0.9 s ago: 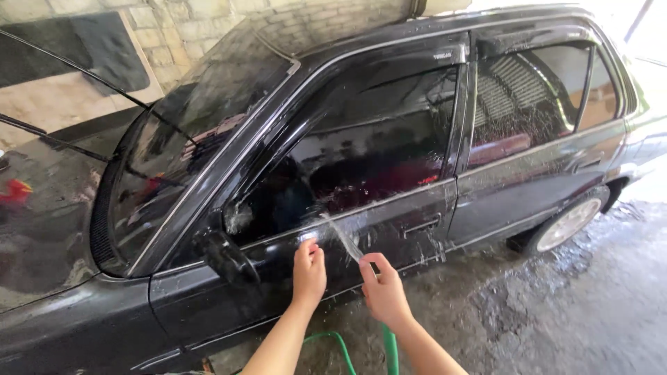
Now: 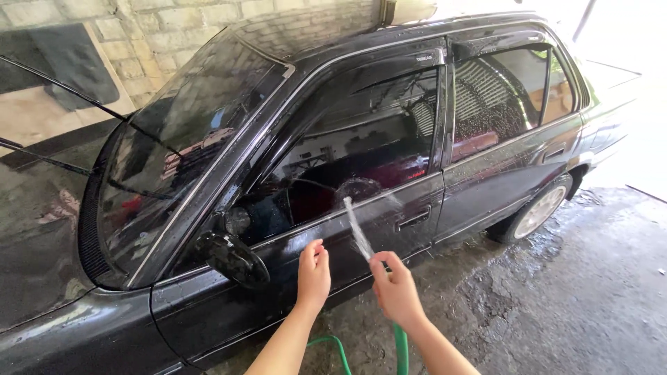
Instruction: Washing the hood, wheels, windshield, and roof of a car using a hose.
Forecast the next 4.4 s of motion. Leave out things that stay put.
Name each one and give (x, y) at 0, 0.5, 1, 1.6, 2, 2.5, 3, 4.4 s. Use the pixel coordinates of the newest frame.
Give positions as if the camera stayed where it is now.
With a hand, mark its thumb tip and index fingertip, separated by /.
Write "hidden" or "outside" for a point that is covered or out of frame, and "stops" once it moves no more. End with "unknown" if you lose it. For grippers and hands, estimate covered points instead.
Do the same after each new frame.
green garden hose: (401, 344) (403, 333) (459, 293) (481, 300) (512, 301) (528, 283) (543, 248) (577, 181)
left hand: (324, 251)/(320, 242) (326, 248)/(324, 240) (357, 231)/(354, 225) (385, 243)/(382, 239) (410, 249)/(407, 247) (447, 229)/(444, 227) (462, 200)/(461, 200) (463, 174)/(459, 174)
right hand: (373, 262)/(370, 264) (375, 255)/(373, 258) (432, 225)/(429, 228) (446, 237)/(444, 238) (483, 239)/(481, 240) (503, 222)/(499, 225) (514, 197)/(509, 200) (556, 144)/(551, 148)

